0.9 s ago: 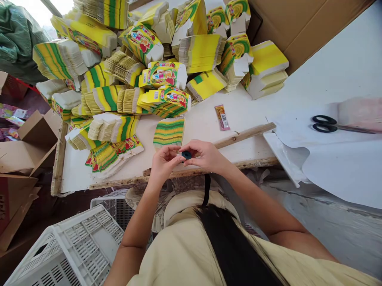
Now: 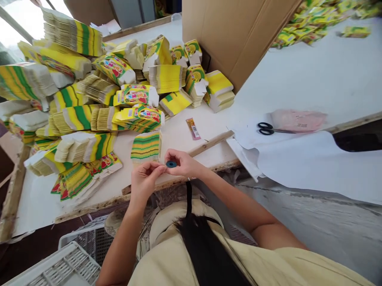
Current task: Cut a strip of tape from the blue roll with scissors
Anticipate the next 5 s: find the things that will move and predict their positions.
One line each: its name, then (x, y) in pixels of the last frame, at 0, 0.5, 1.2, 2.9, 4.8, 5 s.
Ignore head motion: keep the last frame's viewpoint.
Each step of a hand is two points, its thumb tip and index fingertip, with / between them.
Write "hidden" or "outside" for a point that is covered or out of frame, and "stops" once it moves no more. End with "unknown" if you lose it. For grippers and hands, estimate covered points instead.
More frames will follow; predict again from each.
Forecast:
small blue tape roll: (171, 164) (172, 155) (173, 157) (167, 154) (165, 161) (164, 157)
black-handled scissors: (273, 130) (273, 130) (273, 130) (273, 130) (258, 133) (248, 120)
left hand: (167, 167)/(164, 167) (166, 158)/(164, 160) (161, 162)/(159, 165) (145, 171)/(128, 154) (157, 156)/(163, 153) (157, 154)/(162, 150)
right hand: (166, 173)/(170, 165) (168, 163)/(169, 156) (167, 166)/(167, 157) (169, 159)/(168, 155) (253, 132)/(261, 129) (244, 125)/(242, 119)

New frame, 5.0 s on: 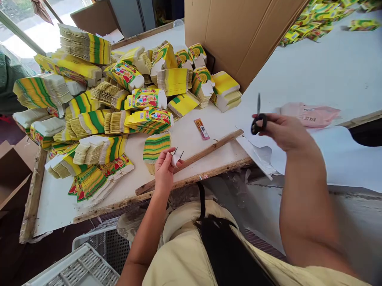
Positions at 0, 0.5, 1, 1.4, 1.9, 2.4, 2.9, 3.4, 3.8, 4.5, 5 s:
small blue tape roll: (177, 156) (174, 146) (183, 144) (182, 147) (185, 154) (187, 155) (188, 155) (189, 156) (191, 159) stops
black-handled scissors: (258, 118) (200, 170) (201, 162) (202, 162) (203, 161) (203, 162) (204, 162) (200, 167) (203, 166) (203, 170) (201, 173)
left hand: (171, 153)/(174, 150) (172, 142)/(172, 140) (179, 140)/(177, 138) (181, 145)/(176, 143) (186, 152)/(182, 147) (188, 154)/(187, 151) (189, 154)/(189, 152) (191, 157)/(191, 154) (193, 160)/(192, 156) (195, 163)/(194, 158) (194, 164)/(193, 160)
right hand: (254, 122)/(252, 117) (218, 181)/(191, 178) (214, 169)/(189, 172) (211, 166)/(188, 171) (210, 161)/(189, 169) (214, 161)/(191, 171) (215, 163)/(195, 172) (210, 170)/(194, 176) (220, 164)/(196, 178) (222, 173)/(196, 181) (208, 183)/(194, 183)

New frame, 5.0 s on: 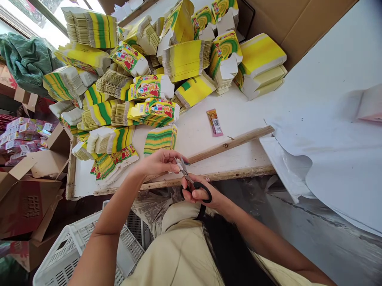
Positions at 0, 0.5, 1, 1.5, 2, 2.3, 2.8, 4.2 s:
small blue tape roll: (182, 165) (182, 169) (181, 169) (181, 147) (184, 149) (187, 147) (199, 140) (202, 149)
black-handled scissors: (190, 182) (192, 185) (199, 186) (203, 173) (201, 171) (202, 169) (214, 163) (207, 163)
left hand: (183, 171)/(188, 164) (181, 175)/(189, 167) (178, 178)/(186, 171) (178, 152)/(182, 142) (182, 155)/(184, 143) (182, 155)/(183, 142) (196, 153)/(191, 139) (196, 153)/(199, 145)
right hand: (193, 196)/(185, 188) (192, 194)/(188, 192) (221, 190)/(199, 190) (210, 182)/(196, 174) (209, 174)/(194, 174) (211, 173)/(196, 172) (223, 166)/(206, 166) (197, 173)/(206, 160)

